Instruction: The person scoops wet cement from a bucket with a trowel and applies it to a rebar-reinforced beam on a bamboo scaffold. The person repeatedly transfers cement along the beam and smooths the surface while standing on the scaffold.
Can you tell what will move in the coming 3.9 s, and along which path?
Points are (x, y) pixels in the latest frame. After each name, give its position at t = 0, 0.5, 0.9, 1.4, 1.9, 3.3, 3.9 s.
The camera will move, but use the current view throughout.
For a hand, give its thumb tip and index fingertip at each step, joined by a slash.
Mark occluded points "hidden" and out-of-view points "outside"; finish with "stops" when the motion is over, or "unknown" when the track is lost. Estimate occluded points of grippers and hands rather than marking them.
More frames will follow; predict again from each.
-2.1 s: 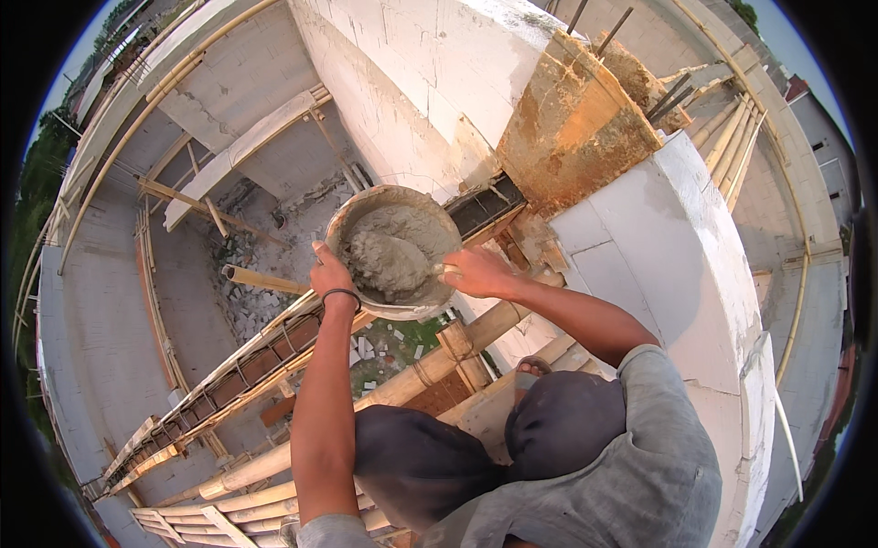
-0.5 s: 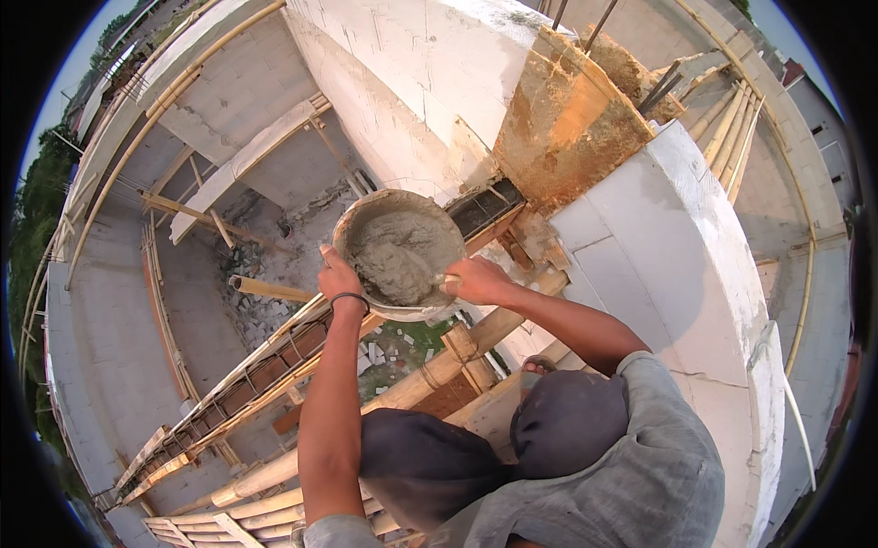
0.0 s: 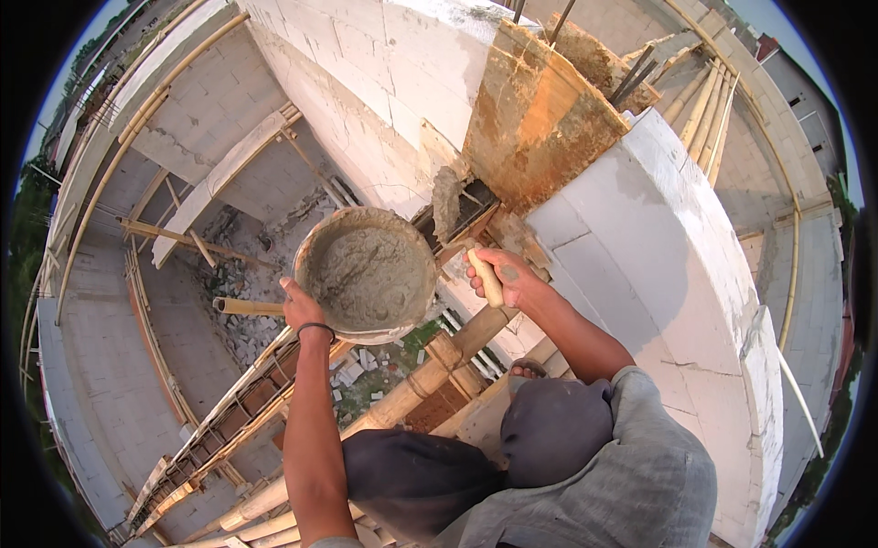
cement-stained bucket with reddish bottom: (366, 274) (367, 272) (366, 271) (313, 295) (323, 291) stops
trowel with wooden handle: (450, 219) (446, 211) (444, 243) (378, 258) (366, 243) (406, 212) (352, 295)
left hand: (281, 276)/(299, 289) (288, 273)/(304, 292) (285, 263)/(301, 283) (237, 301)/(260, 314) (251, 291)/(274, 310) (248, 292)/(270, 312) (258, 286)/(275, 303)
right hand: (476, 247)/(467, 258) (476, 249)/(484, 249) (470, 268)/(476, 265) (410, 279)/(418, 274) (409, 252)/(407, 243) (457, 223)/(449, 210) (383, 290)/(387, 280)

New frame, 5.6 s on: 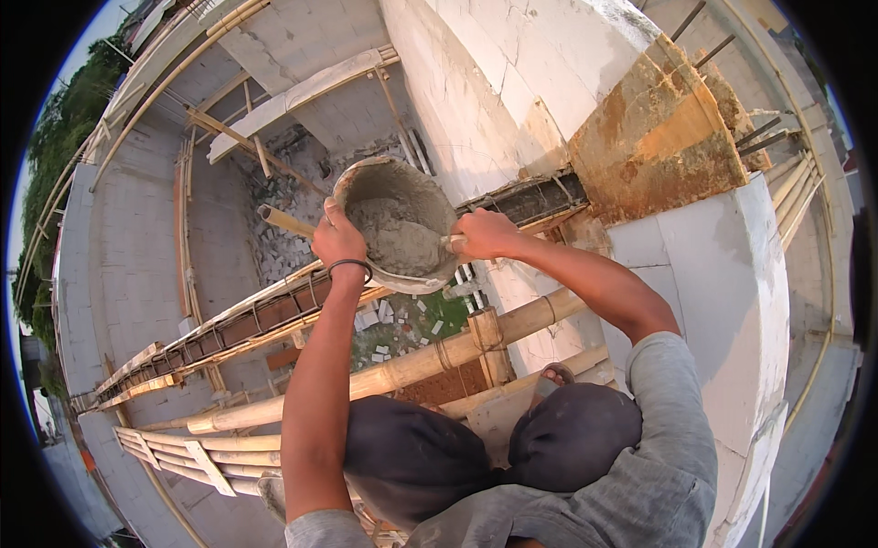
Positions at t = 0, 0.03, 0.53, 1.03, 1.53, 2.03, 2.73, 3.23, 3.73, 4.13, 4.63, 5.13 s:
cement-stained bucket with reddish bottom: (394, 225) (393, 225) (390, 223) (383, 223) (400, 222) (397, 277) (400, 332) (405, 336) (397, 329) (393, 340) (405, 340) (407, 344)
trowel with wooden handle: (423, 245) (422, 244) (445, 193) (530, 185) (439, 221) (409, 276) (458, 206) (421, 332) (420, 321) (432, 223) (419, 306) (435, 358)
left hand: (330, 198)/(339, 219) (329, 197)/(339, 219) (318, 194)/(332, 222) (305, 202)/(315, 227) (341, 192)/(348, 218) (327, 282)/(345, 283) (353, 355)/(366, 351) (363, 355)/(379, 365) (350, 366)/(363, 360) (348, 365)/(367, 373) (369, 359)/(384, 375) (369, 361)/(385, 375)
right hand: (455, 247)/(461, 238) (455, 247)/(460, 239) (501, 198)/(499, 191) (568, 204)/(566, 190) (472, 220)/(483, 216) (461, 271)/(469, 260) (504, 228)/(499, 212) (455, 331)/(460, 319) (470, 313)/(469, 302) (478, 252)/(469, 236) (461, 315)/(460, 308) (468, 351)/(469, 342)

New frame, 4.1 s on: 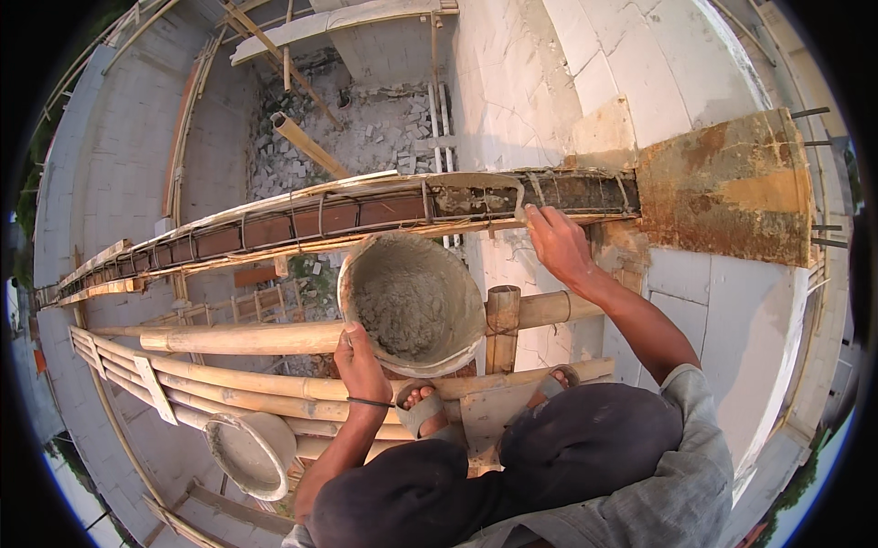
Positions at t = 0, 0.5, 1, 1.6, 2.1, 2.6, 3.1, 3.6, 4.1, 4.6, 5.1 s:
cement-stained bucket with reddish bottom: (410, 304) (425, 307) (425, 312) (403, 305) (394, 310) (414, 321) (418, 320) (413, 317) (366, 312) (381, 311) (406, 323)
trowel with wooden handle: (491, 182) (443, 271) (444, 333) (428, 241) (417, 198) (417, 301) (442, 292) (436, 340) (395, 220) (417, 225) (423, 295)
left hand: (349, 322)/(369, 336) (376, 320)/(388, 342) (375, 322)/(387, 342) (339, 331)/(360, 331) (337, 336)/(356, 344) (377, 323)/(385, 341) (385, 325)/(391, 342) (356, 328)/(371, 346) (310, 342)/(335, 342) (332, 333)/(353, 346) (385, 322)/(381, 344)
right hand: (532, 231)/(529, 211) (487, 293)/(489, 285) (483, 335)/(485, 324) (491, 254)/(485, 241) (480, 247)/(460, 223) (468, 321)/(450, 300) (485, 310)/(479, 296) (486, 342)/(479, 333) (465, 237)/(459, 227) (487, 261)/(459, 239) (459, 319)/(439, 304)

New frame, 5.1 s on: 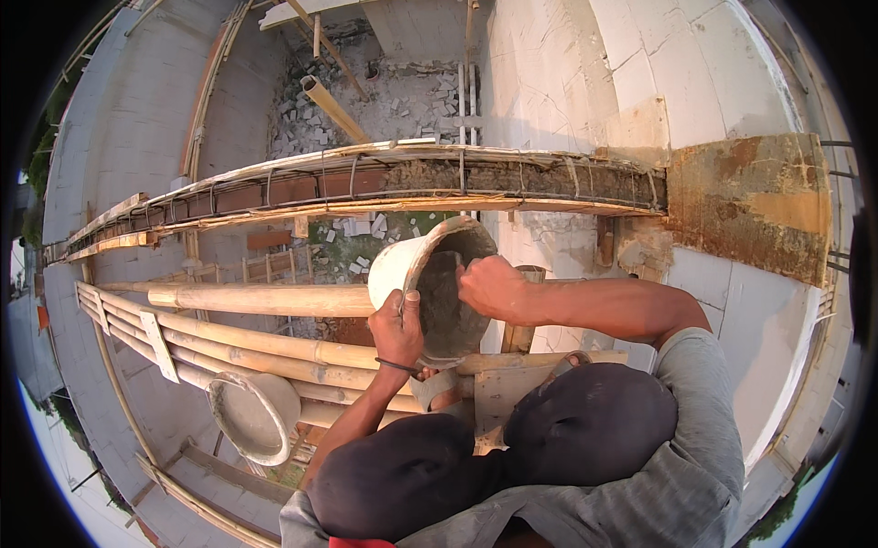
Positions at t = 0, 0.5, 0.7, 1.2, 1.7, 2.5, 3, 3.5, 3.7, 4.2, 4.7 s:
cement-stained bucket with reddish bottom: (434, 290) (416, 279) (412, 277) (424, 274) (442, 280) (431, 279) (430, 277) (436, 276) (441, 276) (451, 271) (453, 286)
trowel with wooden handle: (450, 266) (431, 312) (446, 284) (521, 170) (493, 221) (454, 262) (451, 263) (419, 281) (430, 242) (457, 280) (474, 256)
left hand: (412, 288)/(405, 310) (353, 290)/(370, 308) (340, 290)/(363, 305) (356, 284)/(373, 303) (401, 274)/(402, 296) (348, 264)/(368, 286) (355, 247)/(361, 279) (367, 238)/(374, 266) (382, 244)/(382, 270) (406, 239)/(400, 263) (429, 253)/(414, 277)
right hand: (484, 293)/(464, 277) (490, 327)/(471, 312) (527, 306)/(500, 289) (561, 225)/(559, 199) (551, 282)/(529, 257) (478, 299)/(477, 289) (508, 308)/(480, 278) (495, 304)/(468, 276) (491, 286)/(473, 256) (504, 306)/(487, 277) (503, 284)/(505, 277)

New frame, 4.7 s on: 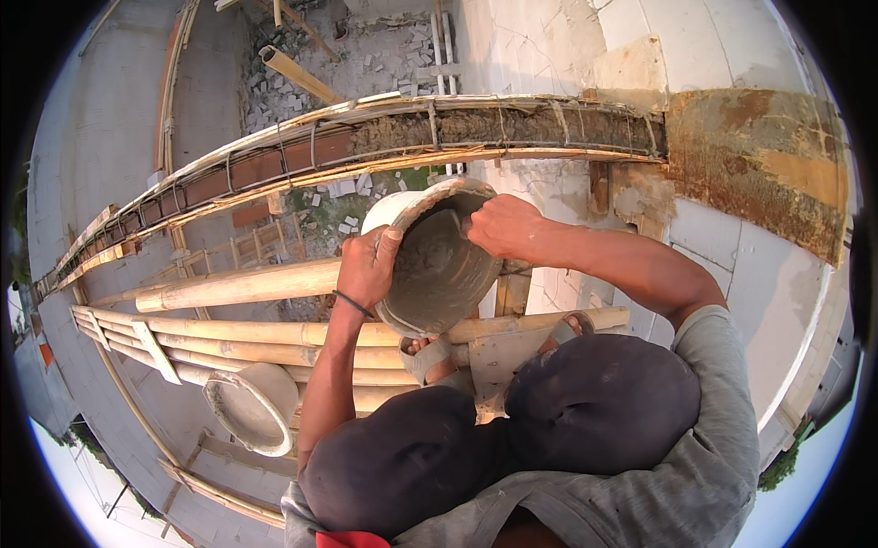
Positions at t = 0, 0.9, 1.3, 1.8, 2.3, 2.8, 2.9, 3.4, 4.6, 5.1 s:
cement-stained bucket with reddish bottom: (432, 256) (404, 229) (416, 231) (432, 241) (397, 235) (405, 230) (413, 231) (423, 236) (258, 180) hidden
trowel with wooden handle: (456, 216) (546, 113) (529, 148) (476, 238) (443, 182) (461, 157) (434, 195) (426, 243) (506, 130) (716, 273)
left hand: (400, 224)/(389, 249) (321, 217)/(340, 239) (341, 213)/(357, 234) (400, 224)/(399, 245) (304, 226)/(332, 247) (314, 222)/(342, 240) (329, 218)/(350, 240) (350, 220)/(362, 240) (144, 238)/(133, 214) unknown
right hand: (491, 245)/(492, 237) (592, 194)/(587, 155) (586, 212)/(579, 180) (527, 257)/(510, 243) (552, 242)/(536, 206) (532, 217)/(533, 192) (519, 240)/(506, 213) (486, 280)/(460, 249) (542, 208)/(554, 196) (671, 372)/(676, 357)

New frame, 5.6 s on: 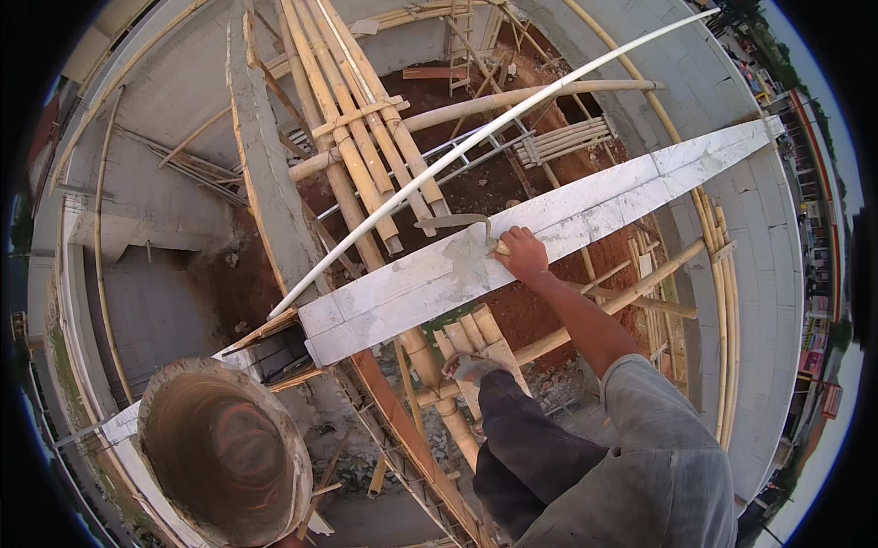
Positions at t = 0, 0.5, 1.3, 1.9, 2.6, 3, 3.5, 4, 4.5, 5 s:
cement-stained bucket with reddish bottom: (224, 452) (442, 123) (535, 145) hidden hidden hidden hidden hidden hidden hidden
trowel with wooden handle: (464, 222) (489, 255) (470, 227) (489, 197) (403, 412) (456, 433) (497, 501) (517, 534) outside (455, 544)
white cement bucket with wire handle: (549, 488) (549, 488) (549, 488) (549, 488) (549, 488) (562, 467) (540, 498) (503, 522) (467, 518) (456, 511)
left hand: (231, 527)/(215, 510) (374, 134)/(382, 124) (457, 424)/(430, 419) (554, 511)/(565, 506) (565, 488)/(574, 482) (561, 488)/(565, 490) (565, 500)/(576, 495) (540, 513)/(537, 513) (512, 517)/(507, 512) (485, 515)/(479, 502)
right hand: (494, 257)/(502, 245) (491, 267)/(499, 251) (492, 266)/(503, 250) (509, 241)/(521, 226) (434, 410)/(429, 403) (473, 429)/(463, 423) (513, 497)/(506, 487) (529, 527)/(521, 518) (500, 541)/(490, 535) (476, 531)/(468, 524)

